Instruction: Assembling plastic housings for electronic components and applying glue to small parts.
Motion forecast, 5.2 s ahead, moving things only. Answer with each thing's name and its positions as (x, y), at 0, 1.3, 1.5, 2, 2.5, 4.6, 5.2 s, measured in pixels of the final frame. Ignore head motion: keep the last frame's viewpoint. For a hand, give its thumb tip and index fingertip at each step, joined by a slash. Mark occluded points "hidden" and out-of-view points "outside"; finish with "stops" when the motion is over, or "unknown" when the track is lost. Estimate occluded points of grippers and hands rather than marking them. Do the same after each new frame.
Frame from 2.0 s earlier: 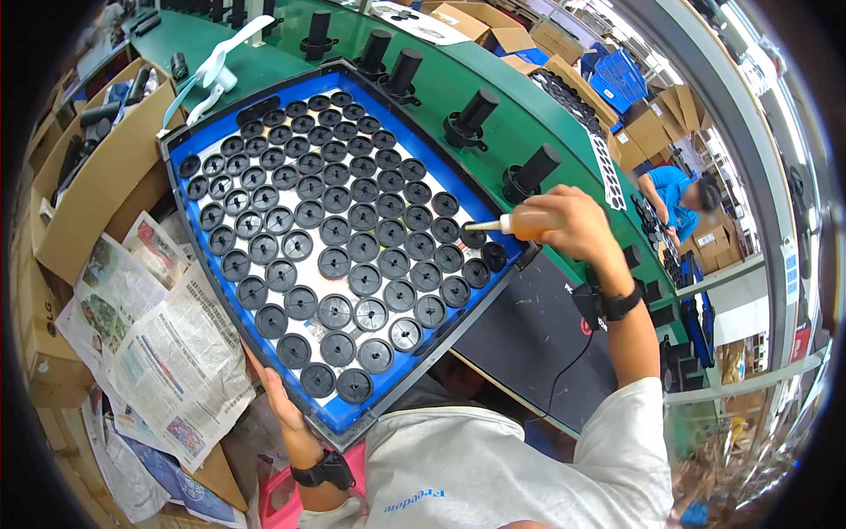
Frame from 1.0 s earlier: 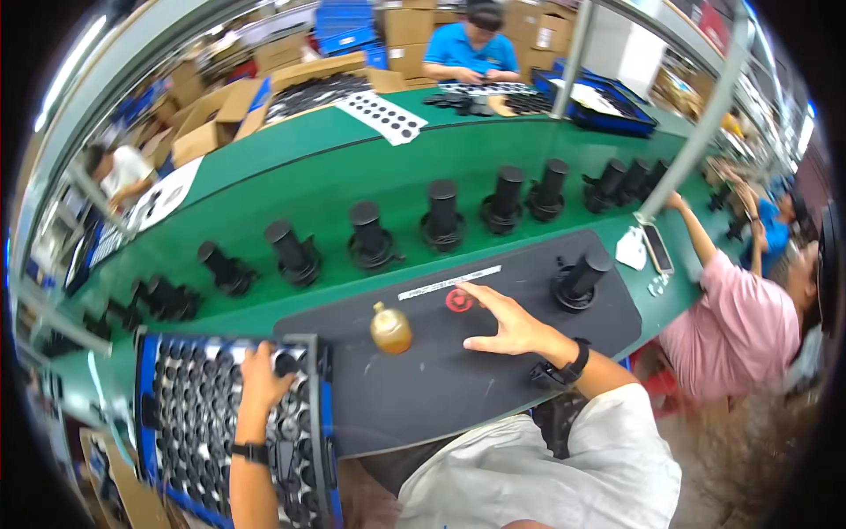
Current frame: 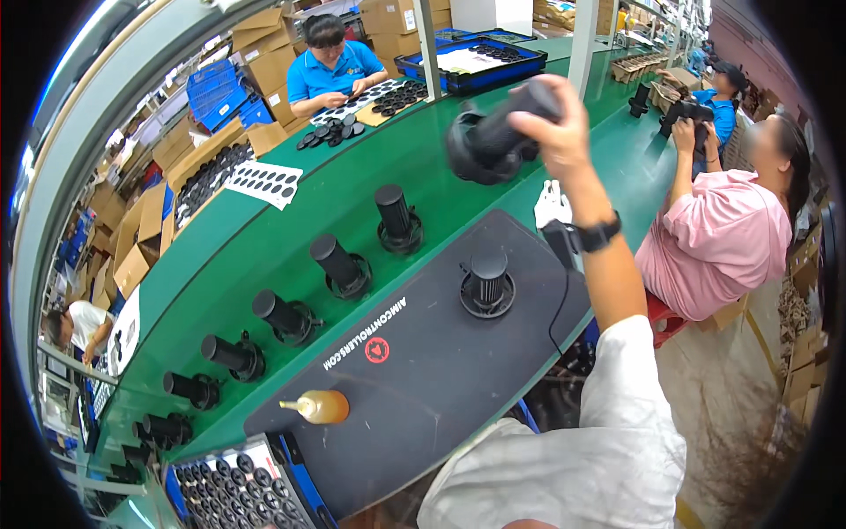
black cylindrical housing: (500, 132) outside outside outside (344, 472) hidden hidden
black cylindrical housing: (395, 218) (395, 218) (395, 218) (395, 218) (395, 218) hidden (492, 385)
round black cap: hidden hidden hidden hidden hidden (259, 493) outside
left hand: outside/(269, 522) outside outside outside outside (274, 503)/(255, 482) outside
right hand: (504, 124)/(522, 82) (320, 518)/(290, 508) (318, 525)/(285, 511) outside/(280, 528) (406, 398)/(366, 394) unknown

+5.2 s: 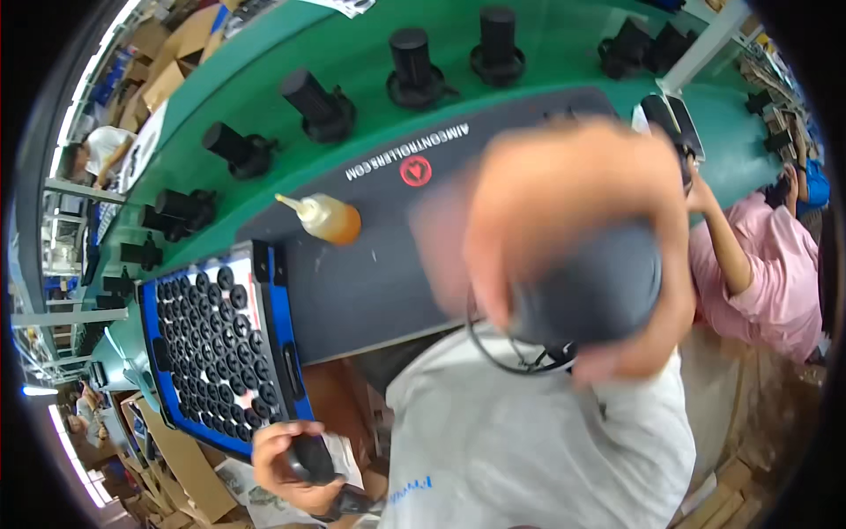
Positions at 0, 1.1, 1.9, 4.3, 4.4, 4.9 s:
black cylindrical housing: (575, 291) (588, 359) (458, 255) hidden hidden hidden
black cylindrical housing: (497, 46) (497, 46) (497, 46) (723, 108) (689, 145) (491, 282)
round black cap: (311, 459) (348, 360) (366, 343) hidden hidden hidden
round black cap: hidden hidden (243, 320) (276, 300) (278, 294) (224, 320)
left hand: (344, 478)/(271, 449) (387, 368)/(339, 329) (403, 354)/(352, 313) (276, 322)/(257, 297) (279, 312)/(267, 285) (228, 336)/(202, 307)
right hand: (579, 398)/(516, 380) (523, 397)/(336, 323) (489, 197)/(453, 153) unknown

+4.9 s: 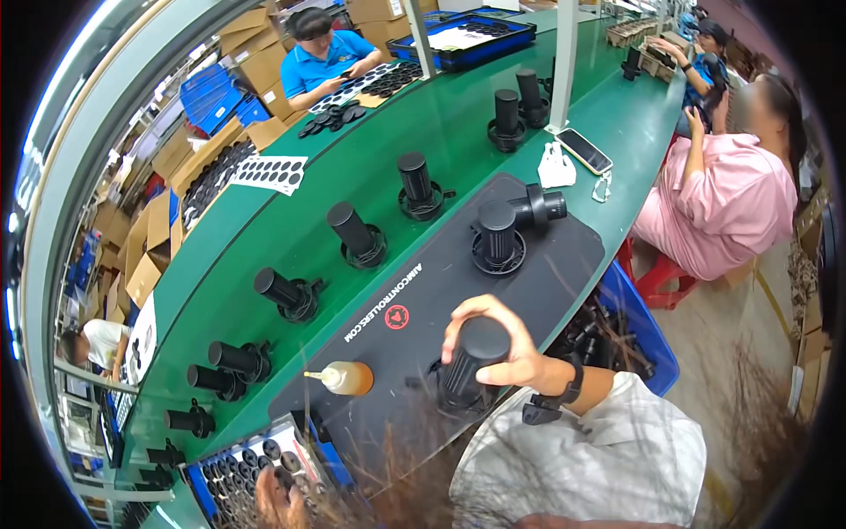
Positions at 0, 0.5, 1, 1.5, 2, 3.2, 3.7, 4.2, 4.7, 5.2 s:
black cylindrical housing: (469, 361) (416, 416) (439, 379) (426, 383) (451, 364) (530, 95) hidden hidden hidden hidden
black cylindrical housing: (418, 185) (418, 185) (418, 185) (418, 185) (418, 185) (485, 120) (496, 142) (524, 197) (434, 346) (408, 406)
round black cap: (283, 479) (332, 473) (413, 454) (395, 450) hidden hidden hidden hidden hidden hidden
round black cap: hidden hidden (330, 480) (330, 480) (330, 480) (330, 480) (330, 480) (334, 476) (321, 510) (399, 487)
left hand: (292, 489)/(261, 469) (440, 482)/(383, 467) (448, 451)/(389, 442) (429, 454)/(381, 442) (413, 458)/(376, 435) (391, 426)/(375, 420) (329, 505)/(307, 499) (348, 485)/(326, 465) (345, 515)/(308, 495) (428, 484)/(377, 472)
right hand: (480, 376)/(459, 314) (445, 328)/(393, 338) (453, 304)/(415, 317) (433, 316)/(394, 326) (473, 342)/(442, 345) (456, 101)/(469, 83) unknown

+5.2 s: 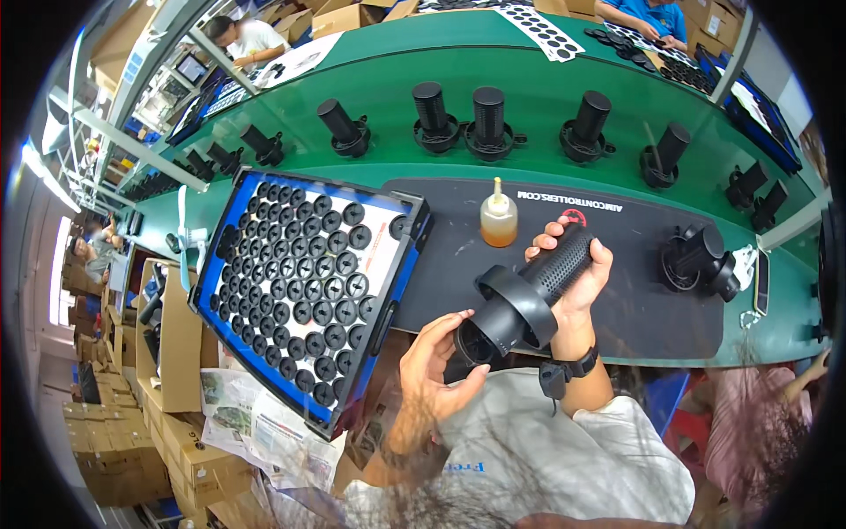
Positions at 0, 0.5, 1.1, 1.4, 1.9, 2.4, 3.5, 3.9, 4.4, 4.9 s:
black cylindrical housing: (529, 291) (552, 289) (544, 287) (547, 277) (640, 281) (772, 198) hidden hidden hidden hidden
black cylindrical housing: (664, 155) (664, 155) (664, 155) (664, 155) (664, 155) (739, 185) (701, 253) (664, 301) (559, 290) (572, 284)
round black cap: (471, 345) (489, 336) (484, 329) hidden hidden hidden hidden hidden hidden hidden
round black cap: (399, 227) (399, 227) (399, 227) hidden hidden hidden (401, 227) (352, 240) (502, 334) (506, 318)
left hand: (484, 366)/(462, 314) (501, 359)/(477, 306) (485, 343)/(476, 305) (461, 309)/(480, 303) (457, 311)/(465, 296) (478, 292)/(477, 281) (397, 249)/(394, 214) (352, 258)/(343, 222) (503, 361)/(488, 302) (484, 317)/(502, 288)
right hand: (598, 240)/(566, 220) (635, 256)/(600, 214) (640, 250)/(598, 216) (599, 247)/(567, 227) (647, 269)/(626, 256) (759, 173)/(753, 166) unknown

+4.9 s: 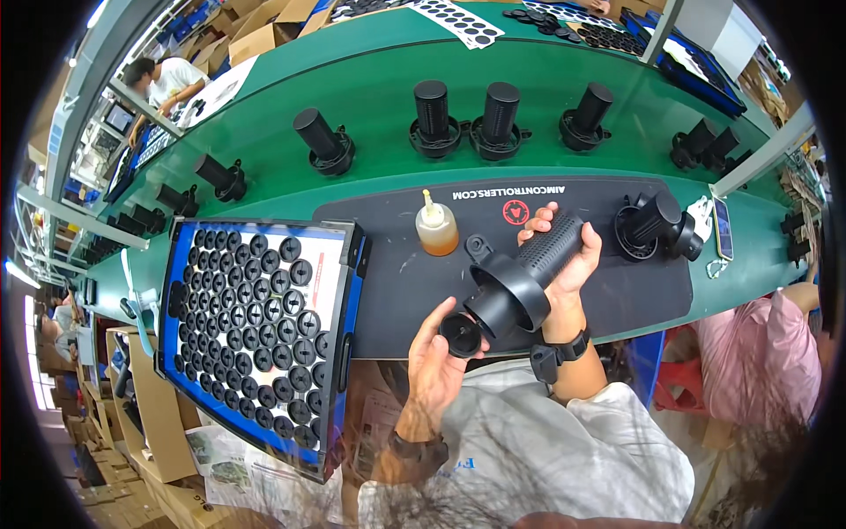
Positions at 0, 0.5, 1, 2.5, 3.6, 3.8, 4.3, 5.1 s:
black cylindrical housing: (586, 116) (586, 116) (586, 116) (586, 116) (683, 141) (687, 206) (513, 306) (503, 270)
round black cap: hidden hidden hidden hidden (328, 341) (268, 329) (431, 331) (459, 315)
left hand: (438, 337)/(452, 299) (453, 339)/(452, 300) (443, 331)/(466, 309) (357, 365)/(353, 339) (334, 355)/(329, 325) (282, 345)/(262, 310) (397, 333)/(420, 302) (455, 331)/(445, 289)
right hand: (591, 223)/(555, 206) (591, 230)/(551, 202) (596, 225)/(551, 215) (682, 110)/(684, 100) (753, 171)/(764, 143) (751, 220)/(756, 170) (601, 243)/(562, 207) (594, 224)/(558, 206)

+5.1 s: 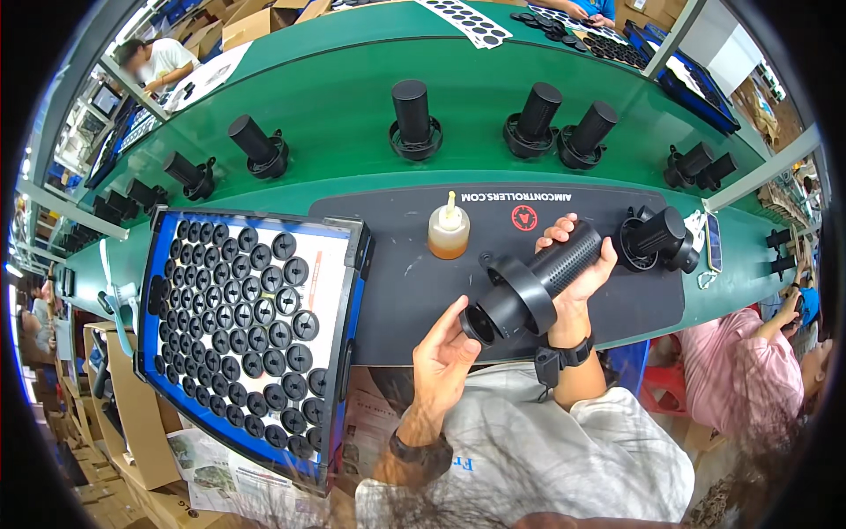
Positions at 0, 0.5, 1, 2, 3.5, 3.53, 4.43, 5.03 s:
black cylindrical housing: (535, 282) (540, 293) (561, 290) (676, 158) stops
black cylindrical housing: (586, 135) (586, 135) (586, 135) (586, 135) (521, 292) (505, 299) (519, 293) (495, 300)
round black cap: hidden hidden hidden hidden (417, 409) (430, 401) (462, 346) hidden
left hand: (475, 341)/(460, 296) (479, 342)/(473, 302) (439, 320)/(454, 305) (385, 392)/(372, 369) (435, 427)/(401, 374) (443, 421)/(408, 368) (466, 360)/(449, 317) (428, 328)/(458, 323)
right hand: (610, 237)/(576, 217) (629, 248)/(588, 219) (636, 253)/(602, 248) (698, 133)/(691, 129) (602, 237)/(540, 185) (583, 238)/(522, 193) (600, 242)/(556, 209) (570, 258)/(532, 244)

